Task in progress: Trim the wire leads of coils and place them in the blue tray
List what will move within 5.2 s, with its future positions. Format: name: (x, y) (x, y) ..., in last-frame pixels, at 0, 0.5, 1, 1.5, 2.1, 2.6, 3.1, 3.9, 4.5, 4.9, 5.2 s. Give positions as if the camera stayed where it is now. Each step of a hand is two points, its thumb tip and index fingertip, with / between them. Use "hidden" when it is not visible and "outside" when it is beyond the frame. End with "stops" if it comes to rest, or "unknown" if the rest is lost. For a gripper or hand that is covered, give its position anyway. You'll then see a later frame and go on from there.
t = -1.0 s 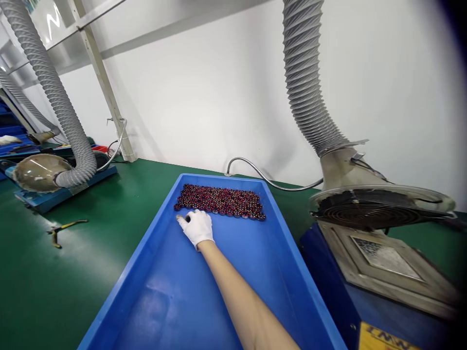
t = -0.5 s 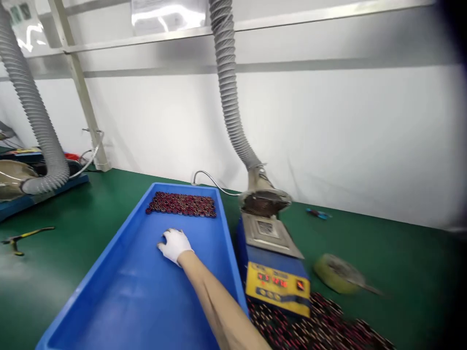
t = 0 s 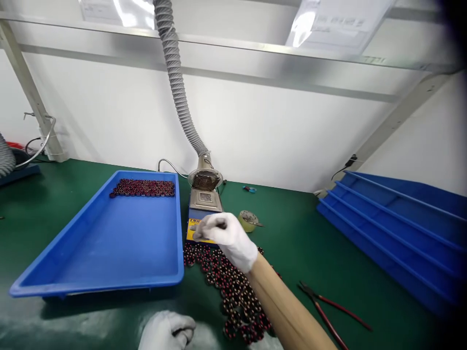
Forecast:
wire-wound ring coil: hidden hidden (256, 215) (236, 221) (233, 225) (233, 224) (231, 222) (229, 219) (226, 221) (231, 220) (226, 226)
right hand: (197, 233)/(202, 240) (263, 229)/(247, 223) (265, 214)/(254, 211) (250, 214)/(236, 216) (240, 214)/(230, 214) (237, 218)/(236, 222) (232, 219)/(227, 213) (227, 215)/(221, 214) (231, 215)/(223, 212) (233, 216)/(225, 212) (226, 218)/(221, 216)

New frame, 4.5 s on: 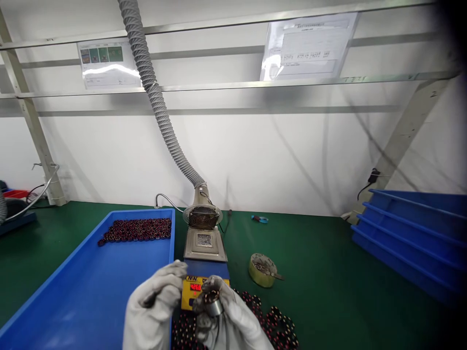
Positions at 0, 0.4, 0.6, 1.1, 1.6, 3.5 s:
wire-wound ring coil: (213, 302) (217, 305) (212, 314) (215, 310) (216, 305) (210, 305)
left hand: (178, 286)/(181, 285) (220, 316)/(222, 289) (192, 292)/(193, 298) (199, 305)/(202, 308) (197, 305)/(207, 311) (188, 289)/(184, 281)
right hand: (219, 293)/(210, 284) (221, 296)/(212, 285) (212, 298)/(208, 291) (216, 303)/(211, 293) (219, 302)/(216, 296) (220, 315)/(211, 318)

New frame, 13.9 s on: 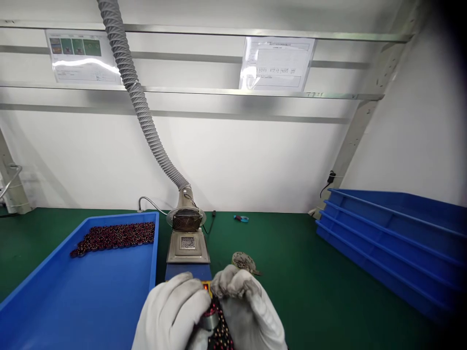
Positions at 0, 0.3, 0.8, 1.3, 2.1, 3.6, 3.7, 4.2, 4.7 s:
wire-wound ring coil: (210, 315) (202, 298) (195, 300) (187, 301) (197, 295) (192, 289) (195, 291) (192, 301) (183, 311)
left hand: (199, 318)/(205, 295) (190, 310)/(196, 290) (162, 300)/(171, 293) (169, 301)/(176, 295) (192, 310)/(193, 278) (149, 295)/(148, 289) (152, 286)/(153, 270) (156, 282)/(159, 268) (176, 289)/(171, 274)
right hand: (246, 290)/(232, 296) (201, 309)/(197, 285) (203, 304)/(192, 288) (188, 302)/(187, 288) (208, 285)/(198, 284) (185, 297)/(195, 284) (187, 300)/(200, 293) (193, 313)/(195, 311) (187, 317)/(188, 316)

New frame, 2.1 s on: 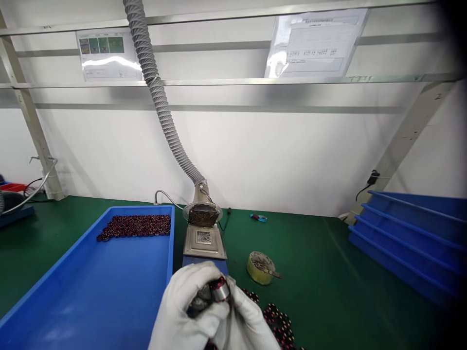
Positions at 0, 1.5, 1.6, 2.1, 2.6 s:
wire-wound ring coil: (220, 289) (213, 283) (216, 285) (215, 295) (206, 303)
left hand: (214, 303)/(215, 272) (173, 284)/(172, 278) (175, 275)/(175, 260) (180, 271)/(181, 259) (199, 281)/(193, 265)
right hand: (230, 281)/(220, 278) (206, 289)/(216, 278) (208, 293)/(223, 287) (215, 306)/(220, 304) (208, 309)/(212, 309)

